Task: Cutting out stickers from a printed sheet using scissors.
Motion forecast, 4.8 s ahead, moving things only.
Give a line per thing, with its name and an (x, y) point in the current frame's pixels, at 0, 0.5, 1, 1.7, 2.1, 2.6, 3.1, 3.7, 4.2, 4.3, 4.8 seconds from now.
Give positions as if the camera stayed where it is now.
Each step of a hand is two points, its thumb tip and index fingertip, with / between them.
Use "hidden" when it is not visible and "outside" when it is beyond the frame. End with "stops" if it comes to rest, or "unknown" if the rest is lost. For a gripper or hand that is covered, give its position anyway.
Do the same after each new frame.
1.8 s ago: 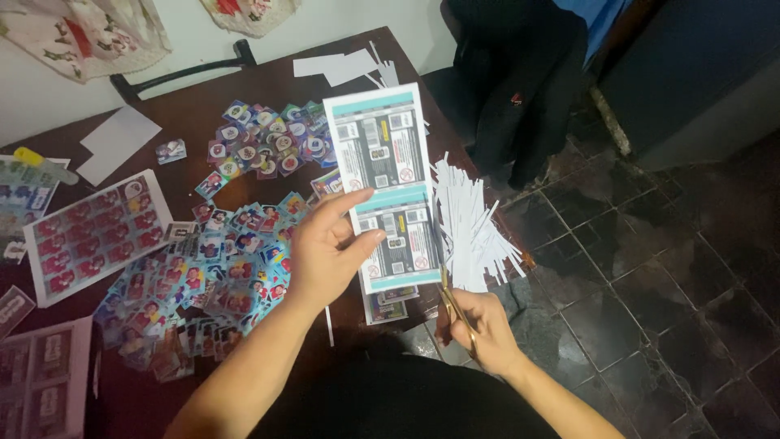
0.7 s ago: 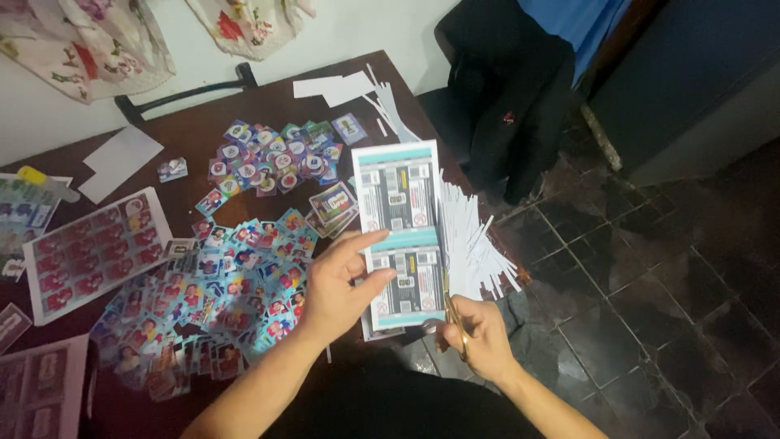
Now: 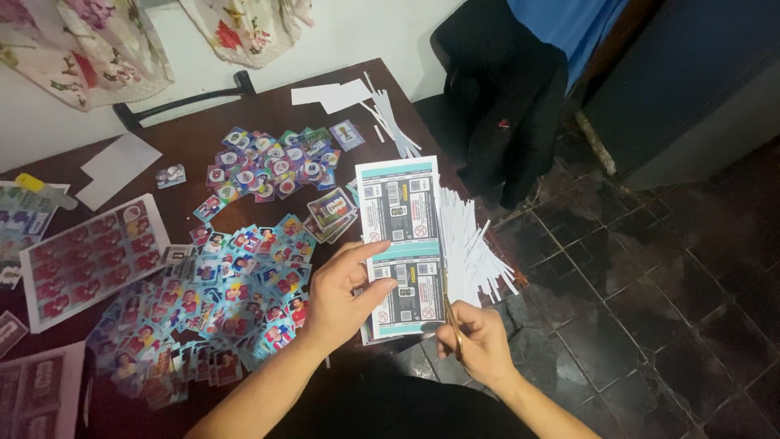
gold-handled scissors: (450, 311) (458, 302) (459, 302) (469, 288) (465, 275) (463, 269) (491, 216) (483, 291) (477, 298) stops
teal and black printed packet sheet: (403, 248) (418, 264) (421, 264) (439, 260) (438, 252) (416, 258) (404, 262) (386, 238) (388, 242) stops
left hand: (391, 286)/(386, 246) (404, 300)/(402, 261) (406, 298)/(405, 259) (423, 292)/(425, 257) (426, 276)/(429, 245) (398, 270)/(408, 249) (360, 270)/(370, 259) (337, 255)/(336, 235) (339, 258)/(338, 237) stops
right hand: (438, 328)/(442, 335) (448, 327)/(447, 330) (441, 321)/(441, 325) (455, 304)/(451, 306) (453, 284)/(452, 298) (453, 276)/(460, 289) (465, 255)/(463, 247) (485, 332)/(481, 333) (483, 346)/(475, 343) stops

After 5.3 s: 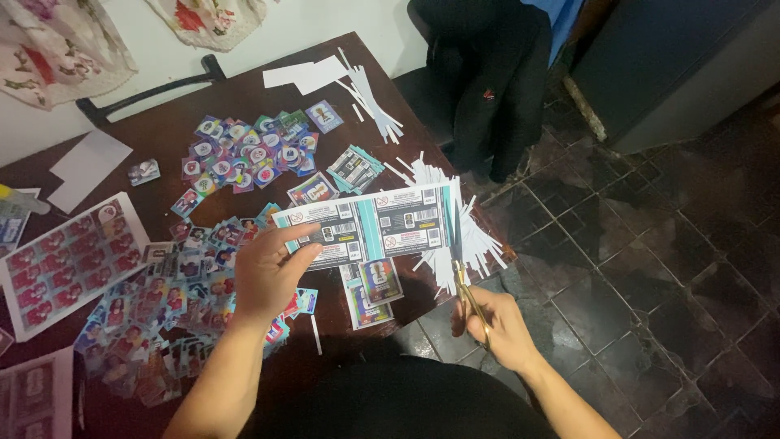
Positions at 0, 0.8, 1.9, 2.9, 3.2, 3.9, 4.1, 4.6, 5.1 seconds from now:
gold-handled scissors: (461, 276) (459, 277) (453, 269) (457, 200) (453, 214) (430, 282) stops
teal and black printed packet sheet: (368, 227) (362, 226) (374, 231) (416, 242) (397, 213) (364, 175) stops
left hand: (317, 248)/(314, 228) (312, 248)/(311, 229) (330, 250)/(329, 230) (392, 231)/(396, 212) (390, 252)/(390, 221) (365, 217)/(362, 184) stops
right hand: (469, 320)/(462, 320) (455, 317)/(460, 323) (448, 293)/(450, 302) (434, 244)/(438, 245) (441, 253)/(438, 260) (435, 328)/(438, 329) stops

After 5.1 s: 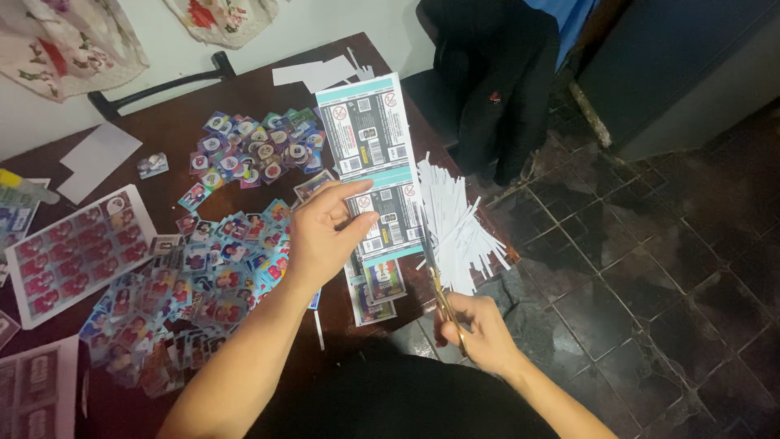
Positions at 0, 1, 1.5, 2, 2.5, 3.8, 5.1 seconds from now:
gold-handled scissors: (436, 282) (441, 282) (445, 289) (442, 292) (445, 291) (451, 282) (453, 274)
teal and black printed packet sheet: (373, 174) (384, 187) (393, 205) (388, 209) (401, 237) (414, 253) (367, 267)
left hand: (374, 218)/(372, 185) (379, 230)/(377, 194) (388, 247)/(386, 212) (387, 242)/(381, 205) (389, 251)/(387, 212) (400, 266)/(402, 226) (368, 250)/(386, 229)
right hand: (445, 328)/(445, 332) (448, 323)/(445, 328) (436, 313)/(441, 320) (434, 314)/(439, 321) (443, 317)/(432, 313) (446, 306)/(441, 303) (455, 309)/(466, 309)

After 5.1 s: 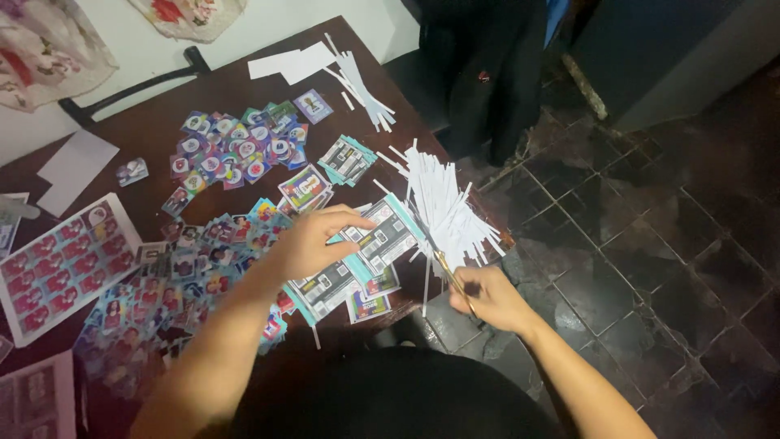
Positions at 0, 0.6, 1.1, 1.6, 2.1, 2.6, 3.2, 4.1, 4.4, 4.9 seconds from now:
gold-handled scissors: (445, 265) (443, 275) (442, 277) (443, 278) (445, 281) (446, 282) (452, 273) (427, 294) stops
teal and black printed packet sheet: (355, 263) (351, 268) (347, 271) (346, 270) (344, 273) (345, 271) (366, 265) (382, 237) stops
left hand: (355, 247)/(372, 224) (351, 252)/(375, 228) (349, 255)/(373, 231) (349, 258)/(373, 232) (348, 258)/(372, 231) (346, 258)/(370, 231) (369, 256)/(394, 232) (373, 248)/(416, 196) stops
right hand: (449, 300)/(461, 299) (449, 321)/(463, 317) (451, 323)/(463, 317) (455, 324)/(463, 318) (455, 319)/(468, 326) (455, 318)/(466, 327) (456, 308)/(465, 317) (447, 345)/(456, 340) stops

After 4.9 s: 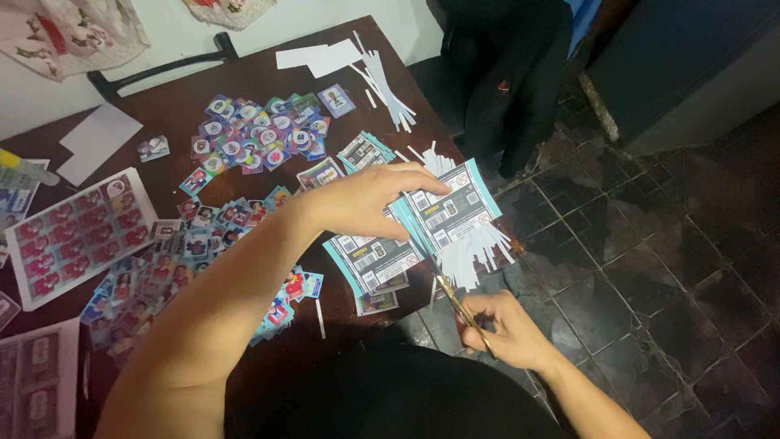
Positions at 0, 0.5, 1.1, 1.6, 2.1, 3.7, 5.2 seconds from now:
gold-handled scissors: (445, 284) (445, 286) (443, 287) (446, 287) (442, 292) (496, 396) (463, 199)
teal and black printed packet sheet: (411, 227) (411, 226) (413, 230) (416, 236) (408, 245) (384, 161) hidden
colorful 2026 printed packet sheet: (389, 287) (389, 287) (389, 287) (389, 287) (389, 287) (389, 287) (375, 224)
left hand: (399, 238)/(449, 189) (398, 237)/(448, 190) (402, 244)/(450, 195) (405, 248)/(453, 200) (397, 260)/(436, 208) (373, 151)/(379, 145) (334, 233)/(338, 216)
right hand: (462, 334)/(468, 334) (456, 333)/(478, 337) (452, 334)/(475, 339) (453, 328)/(468, 335) (449, 328)/(468, 332) (488, 437)/(494, 438) (452, 226)/(470, 213)

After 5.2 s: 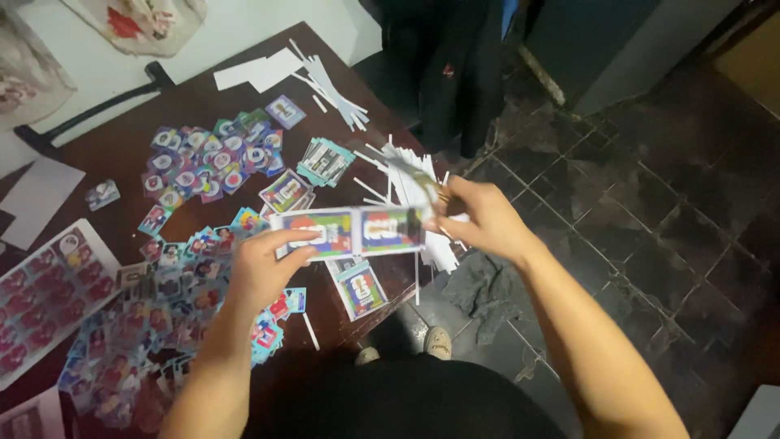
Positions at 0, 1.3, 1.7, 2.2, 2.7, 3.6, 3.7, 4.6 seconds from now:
gold-handled scissors: (436, 195) (449, 261) (450, 261) (451, 261) (451, 261) (450, 267) (450, 267) (415, 281)
colorful 2026 printed packet sheet: (355, 232) (361, 218) (360, 219) (361, 219) (361, 220) (362, 222) (364, 225) (369, 190)
left hand: (311, 252)/(312, 233) (319, 239)/(320, 223) (318, 241)/(320, 226) (317, 243)/(319, 227) (317, 243)/(319, 227) (321, 243)/(324, 229) (324, 245)/(328, 230) (336, 227)/(329, 207)
right hand: (430, 224)/(446, 208) (450, 296)/(452, 299) (454, 299)/(456, 302) (457, 301)/(457, 303) (455, 301)/(456, 303) (442, 304)/(456, 311) (442, 303)/(458, 310) (416, 314)/(428, 316)

